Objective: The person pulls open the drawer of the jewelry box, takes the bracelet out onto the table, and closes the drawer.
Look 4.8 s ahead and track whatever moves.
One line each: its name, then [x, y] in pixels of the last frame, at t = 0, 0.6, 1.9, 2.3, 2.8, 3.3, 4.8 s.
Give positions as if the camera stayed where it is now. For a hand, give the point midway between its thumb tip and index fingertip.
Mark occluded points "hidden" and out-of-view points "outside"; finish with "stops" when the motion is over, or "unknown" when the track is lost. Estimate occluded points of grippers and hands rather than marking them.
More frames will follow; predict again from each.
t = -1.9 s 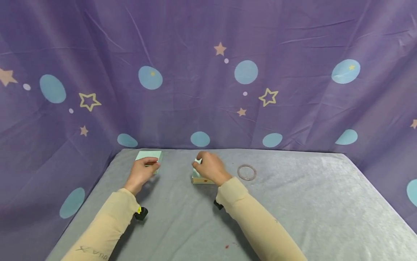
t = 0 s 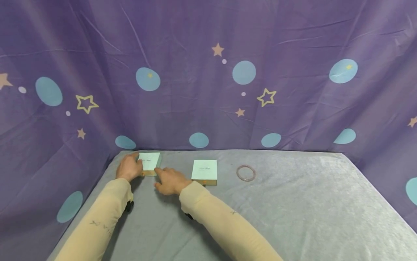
mint green jewelry box with drawer: [149, 163] [149, 163] [152, 166] [154, 168] [156, 170] stops
left hand: [134, 156] [136, 156] [139, 160] [141, 162] [143, 164] [144, 164] [146, 163]
right hand: [149, 177] [148, 177] [151, 181] [152, 183] [154, 185] [155, 183] [161, 179]

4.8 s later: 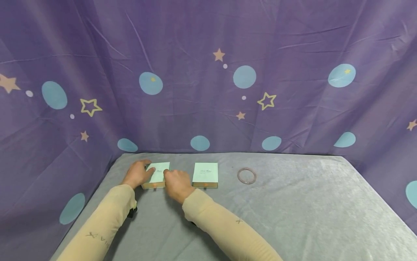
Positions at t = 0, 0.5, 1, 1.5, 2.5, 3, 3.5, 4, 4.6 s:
mint green jewelry box with drawer: [157, 175] [159, 176] [161, 179] [163, 181] [167, 185] [168, 187] [168, 188] [170, 190] [172, 193]
left hand: [148, 165] [149, 167] [152, 169] [154, 171] [157, 176] [158, 178] [159, 180] [160, 181] [162, 184]
right hand: [163, 181] [164, 183] [167, 185] [170, 187] [174, 192] [177, 194] [179, 196] [181, 197] [182, 199]

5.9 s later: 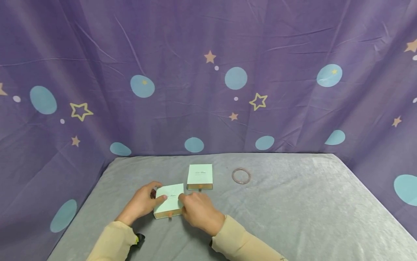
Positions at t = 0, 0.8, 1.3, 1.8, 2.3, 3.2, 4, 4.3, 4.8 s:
mint green jewelry box with drawer: [169, 200] [172, 203] [175, 204] [177, 205] [179, 206] [183, 206] [188, 206] stops
left hand: [159, 191] [163, 194] [165, 195] [167, 197] [169, 197] [174, 198] [177, 198] [177, 199] [176, 202]
right hand: [180, 207] [184, 209] [186, 211] [187, 213] [190, 214] [195, 215] [200, 214] [202, 215] [203, 212]

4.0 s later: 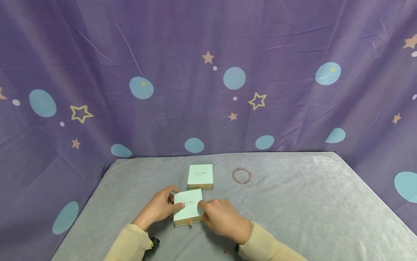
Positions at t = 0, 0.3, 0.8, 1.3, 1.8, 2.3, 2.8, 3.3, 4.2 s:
mint green jewelry box with drawer: [188, 207] [189, 207] [190, 207] [190, 208] [191, 209] [192, 209] [194, 209] [195, 208] [198, 207]
left hand: [178, 198] [177, 199] [177, 202] [176, 204] [176, 205] [179, 207] [180, 208] [181, 210] [183, 213]
right hand: [200, 214] [203, 215] [204, 213] [204, 212] [200, 208] stops

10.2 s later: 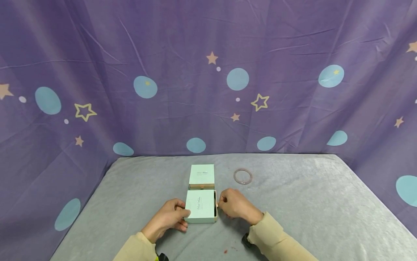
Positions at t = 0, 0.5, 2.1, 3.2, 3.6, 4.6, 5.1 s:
right hand: [216, 206] [217, 206] [223, 206] [225, 205] [226, 205] [229, 205] [230, 205]

